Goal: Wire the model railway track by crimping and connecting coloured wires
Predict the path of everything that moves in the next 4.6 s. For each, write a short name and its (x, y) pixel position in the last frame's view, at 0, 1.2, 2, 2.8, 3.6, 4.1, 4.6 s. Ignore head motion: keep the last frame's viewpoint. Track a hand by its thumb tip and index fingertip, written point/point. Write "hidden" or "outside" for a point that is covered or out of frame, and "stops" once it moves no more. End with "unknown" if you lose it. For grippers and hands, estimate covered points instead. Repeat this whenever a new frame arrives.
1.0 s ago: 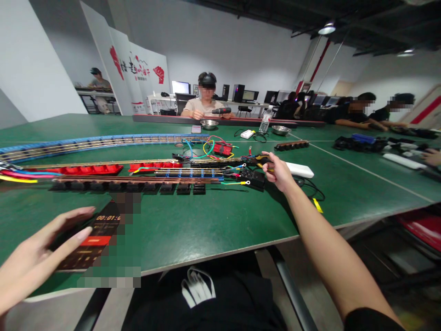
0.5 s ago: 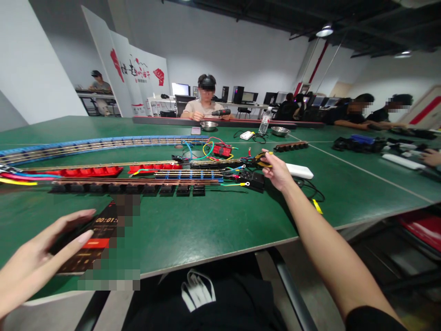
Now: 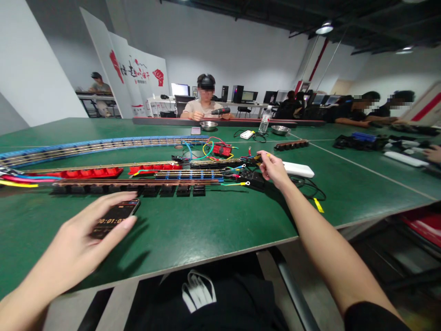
yellow and black pliers: (260, 161) (265, 162) (266, 163) (255, 170) (264, 163) (268, 166) (263, 163)
black connector block with wires: (256, 161) (260, 162) (262, 160) (263, 144) (265, 149) (267, 158) (269, 157)
left hand: (126, 225)/(133, 197) (216, 174)/(206, 164) stops
right hand: (261, 152)/(256, 154) (272, 150)/(265, 154) (270, 154)/(265, 156) (257, 175)/(251, 171) (269, 154)/(260, 160) (279, 161)/(282, 168) (261, 156)/(260, 164)

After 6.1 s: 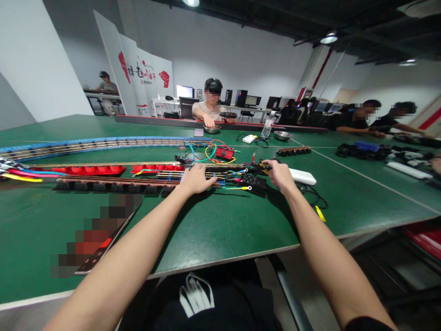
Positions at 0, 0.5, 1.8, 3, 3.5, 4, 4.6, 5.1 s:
yellow and black pliers: (265, 166) (259, 167) (269, 169) (269, 165) (265, 155) (265, 160) (264, 167) (259, 167)
right hand: (268, 161)/(261, 164) (259, 171)/(255, 167) (276, 162)/(274, 168) (273, 155)/(271, 171) (266, 145)/(266, 154) unknown

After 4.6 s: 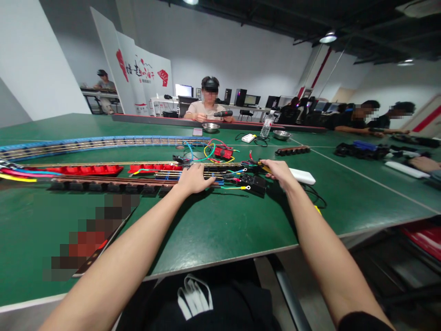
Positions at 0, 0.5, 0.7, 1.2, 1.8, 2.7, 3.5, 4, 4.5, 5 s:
yellow and black pliers: (263, 166) (258, 167) (256, 167) (255, 169) (259, 166) (263, 164) (269, 165) (272, 166) (248, 191) (243, 189)
black connector block with wires: (259, 170) (265, 163) (263, 163) (266, 164) (265, 162) (263, 166) stops
right hand: (262, 161)/(260, 163) (257, 167)/(255, 166) (254, 171)/(254, 169) (252, 173)/(253, 173) (254, 165)/(254, 162) (265, 155)/(263, 156) (277, 158)/(271, 162) (278, 159)/(271, 160) (258, 182)/(249, 184) (246, 191)/(238, 186)

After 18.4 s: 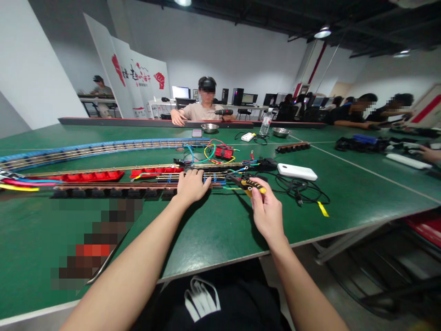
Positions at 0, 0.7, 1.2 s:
yellow and black pliers: (248, 186) (246, 185) (240, 193)
right hand: (254, 189)/(250, 181) (248, 192)/(244, 179) (238, 201)/(231, 189)

